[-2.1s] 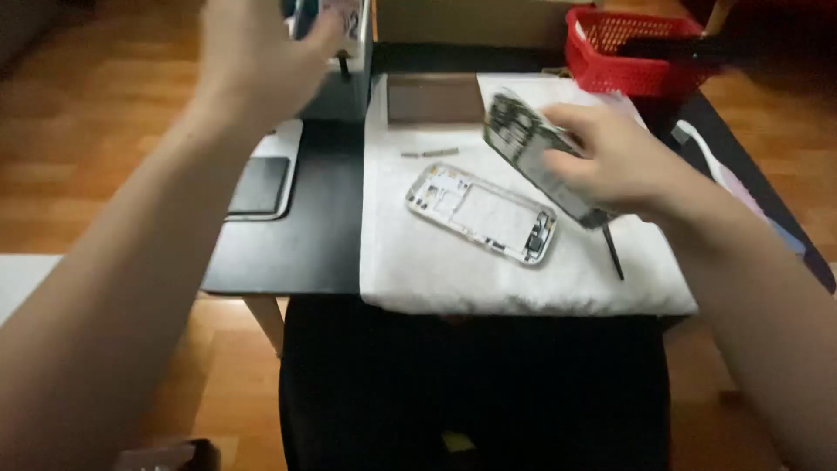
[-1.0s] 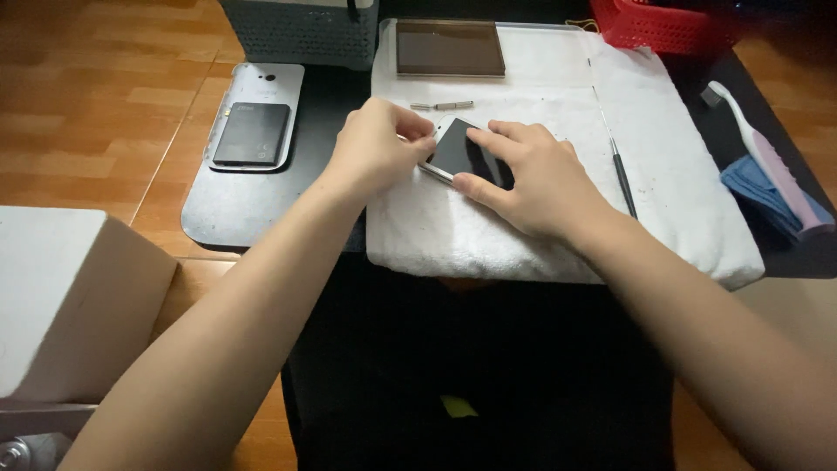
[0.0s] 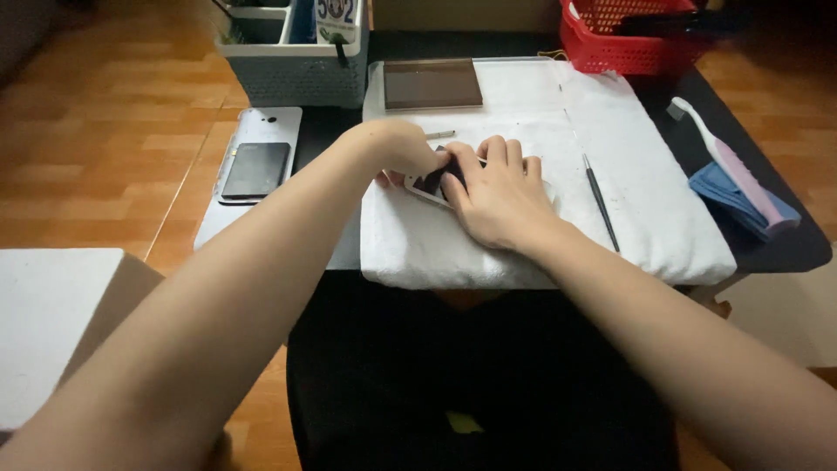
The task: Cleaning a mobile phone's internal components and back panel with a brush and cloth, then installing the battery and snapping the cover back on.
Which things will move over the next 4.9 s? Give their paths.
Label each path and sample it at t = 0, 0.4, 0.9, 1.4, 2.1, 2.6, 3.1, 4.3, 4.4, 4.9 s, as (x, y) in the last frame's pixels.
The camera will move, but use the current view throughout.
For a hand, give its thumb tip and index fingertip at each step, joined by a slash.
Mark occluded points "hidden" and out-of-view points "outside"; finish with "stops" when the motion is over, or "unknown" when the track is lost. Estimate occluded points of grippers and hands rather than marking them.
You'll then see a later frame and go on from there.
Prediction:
phone body with screen and circuit board: (458, 181) (463, 192) (485, 175) (495, 107) (489, 149) (486, 157) (484, 174) (482, 193) (483, 194) (492, 205)
white phone midframe: (442, 198) (460, 214) (479, 204) (492, 105) (484, 150) (480, 159) (479, 176) (476, 196) (476, 197) (486, 210)
left hand: (452, 157)/(418, 168) (439, 164)/(416, 163) (448, 148)/(445, 145) (416, 89)/(444, 95) (460, 162)/(444, 140) (459, 177)/(440, 156) (448, 134)/(433, 143) (472, 160)/(455, 167) (472, 162)/(454, 169) (535, 128)/(504, 148)
right hand: (445, 178)/(449, 157) (459, 132)/(473, 158) (456, 70)/(480, 136) (541, 133)/(514, 99) (564, 135)/(536, 133) (556, 137)/(531, 140) (558, 135)/(536, 143) (543, 142)/(519, 154) (545, 143)/(519, 153) (565, 143)/(538, 172)

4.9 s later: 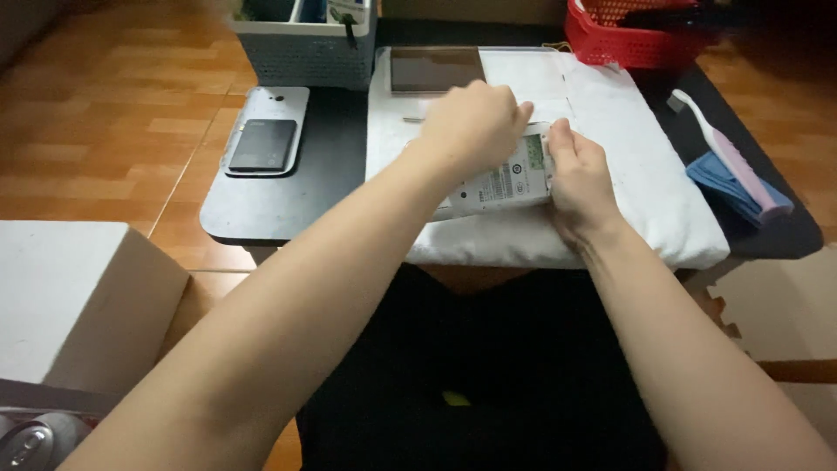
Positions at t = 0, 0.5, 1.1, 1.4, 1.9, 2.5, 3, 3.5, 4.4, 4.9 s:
phone body with screen and circuit board: (489, 181) (467, 170) (473, 160) (479, 169) (523, 184) (536, 196) (491, 131) (466, 143) (506, 146) (500, 153)
white phone midframe: (484, 182) (462, 172) (469, 160) (475, 169) (521, 187) (536, 200) (493, 134) (470, 146) (511, 146) (505, 153)
left hand: (532, 104)/(502, 125) (505, 81)/(472, 122) (515, 122)/(501, 121) (520, 129)/(507, 128) (531, 107)/(521, 130) (542, 123)/(524, 152) (431, 73)/(447, 98) (447, 56)/(422, 99) (455, 88)/(431, 142) (459, 116)/(483, 150)
right hand: (561, 119)/(534, 148) (526, 126)/(506, 153) (539, 127)/(528, 121) (544, 129)/(530, 131) (559, 101)/(535, 119) (554, 102)/(540, 133) (560, 112)/(514, 132) (532, 131)/(518, 141) (613, 82)/(582, 141) (596, 87)/(569, 142)

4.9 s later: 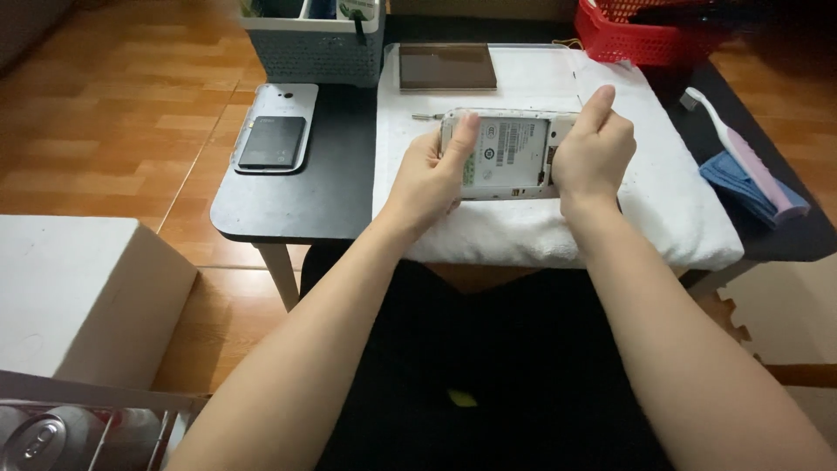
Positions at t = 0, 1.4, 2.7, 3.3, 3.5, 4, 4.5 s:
phone body with screen and circuit board: (513, 154) (491, 154) (503, 181) (504, 173) (494, 166) (496, 182) (494, 191)
white phone midframe: (518, 154) (497, 153) (503, 176) (504, 168) (494, 162) (496, 176) (494, 187)
left hand: (474, 118)/(497, 152) (496, 118)/(476, 140) (492, 128)/(488, 145) (502, 122)/(494, 133) (504, 126)/(489, 129) (503, 141)/(489, 138) (495, 162)/(487, 148)
right hand: (611, 89)/(582, 144) (534, 118)/(523, 120) (522, 118)/(512, 136) (512, 114)/(497, 135) (504, 125)/(488, 131) (503, 142)/(496, 150) (489, 145)/(487, 158)

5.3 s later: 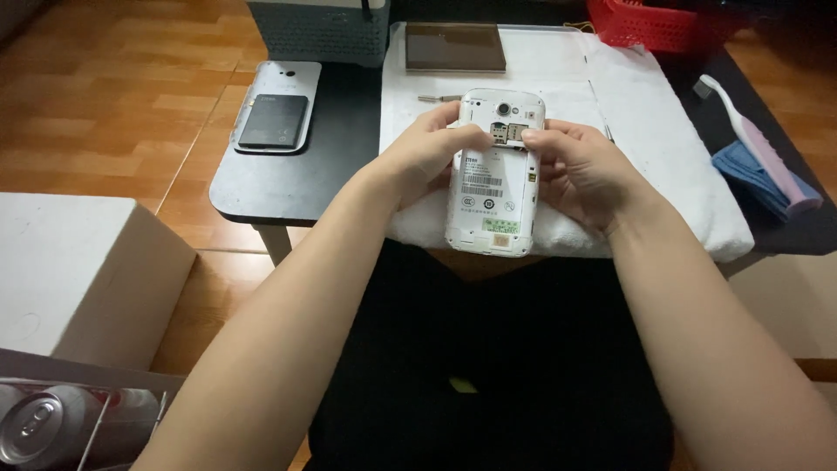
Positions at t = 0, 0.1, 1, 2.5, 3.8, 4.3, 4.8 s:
phone body with screen and circuit board: (496, 175) (496, 176) (494, 184) (505, 162) (500, 114) (491, 100) (484, 93)
white phone midframe: (496, 171) (496, 172) (494, 180) (504, 158) (499, 109) (490, 94) (483, 89)
left hand: (497, 143)/(498, 116) (496, 142)/(498, 114) (507, 145)/(496, 129) (483, 106)/(485, 117) (473, 100)/(480, 108) (469, 104)/(472, 108) (505, 114)/(494, 131)
right hand: (516, 130)/(513, 135) (519, 130)/(515, 136) (510, 138)/(504, 148) (537, 106)/(508, 132) (532, 108)/(505, 128) (547, 111)/(512, 123) (545, 113)/(520, 123)

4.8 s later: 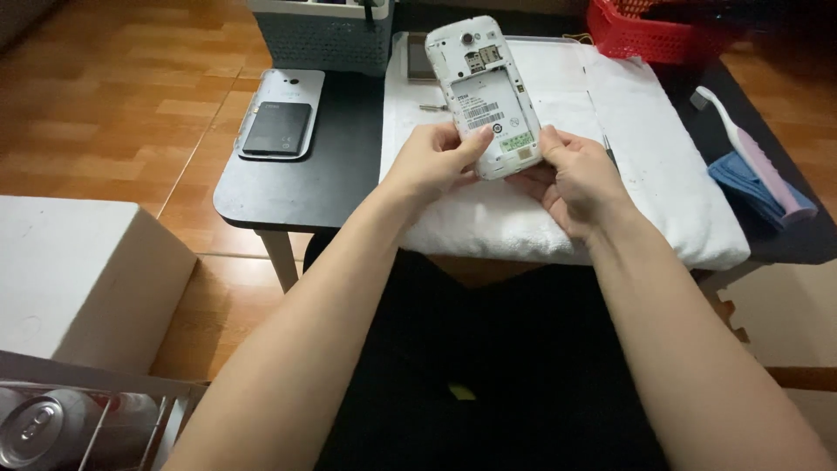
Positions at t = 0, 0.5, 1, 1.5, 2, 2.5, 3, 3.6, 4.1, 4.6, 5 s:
phone body with screen and circuit board: (484, 102) (520, 85) (519, 82) (497, 95) (489, 104) (486, 116) (499, 121) (503, 122) (495, 169) (480, 158) (473, 167)
white phone midframe: (483, 98) (520, 81) (519, 78) (496, 91) (488, 100) (483, 112) (495, 118) (498, 119) (490, 169) (476, 158) (470, 167)
left hand: (504, 123)/(494, 139) (494, 144)/(488, 143) (499, 145)/(489, 149) (485, 125)/(479, 139) (479, 116)/(477, 136) (471, 96)/(479, 119) (460, 97)/(476, 120) (423, 49)/(445, 91) (487, 94)/(450, 135) (453, 106)/(443, 132) (446, 122)/(436, 145)
right hand: (543, 122)/(519, 132) (548, 116)/(526, 126) (547, 116)/(527, 123) (537, 126)/(517, 130) (533, 130)/(509, 137) (553, 123)/(524, 125) (584, 97)/(548, 128) (599, 94)/(554, 125) (482, 76)/(500, 137) (500, 89)/(513, 162) (483, 140)/(487, 131)

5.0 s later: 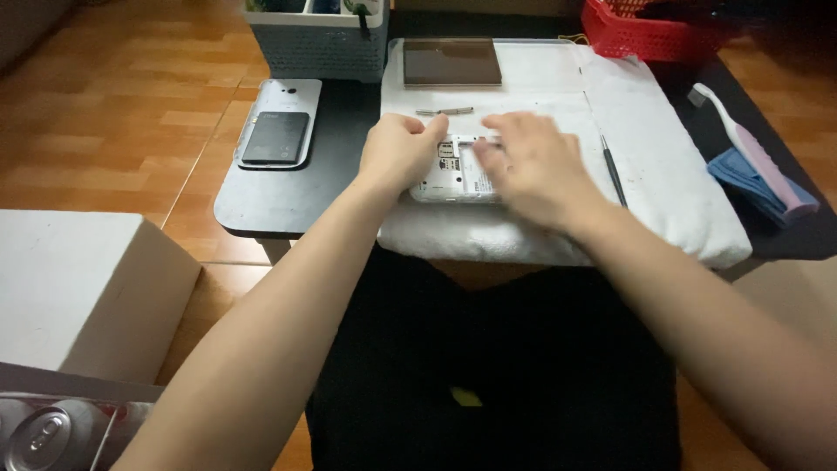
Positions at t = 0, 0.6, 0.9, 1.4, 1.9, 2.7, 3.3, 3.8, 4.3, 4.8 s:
phone body with screen and circuit board: (473, 170) (476, 187) (476, 187) (476, 187) (476, 187) (476, 185) (475, 189) (475, 188) (473, 188) (479, 184)
white phone midframe: (471, 170) (471, 187) (471, 187) (471, 187) (471, 187) (471, 185) (471, 191) (468, 191) (468, 191) (474, 186)
black phone battery: (276, 137) (276, 137) (280, 133) (270, 121) (438, 152) (521, 157) (494, 176) stops
left hand: (446, 126)/(437, 148) (314, 139)/(302, 88) (276, 157)/(264, 91) (277, 130)/(262, 94) (443, 159)/(420, 140) (446, 161)/(443, 151) (444, 167)/(445, 157) (447, 167)/(446, 157) (449, 165)/(448, 154) (472, 180)/(450, 159)
right hand: (483, 144)/(487, 134) (468, 175)/(472, 144) (469, 180)/(469, 148) (470, 180)/(470, 150) (470, 183)/(480, 128) (551, 164)/(521, 141) (520, 184)/(487, 165) (527, 189)/(483, 166) (513, 201)/(484, 167) (505, 186)/(508, 136)

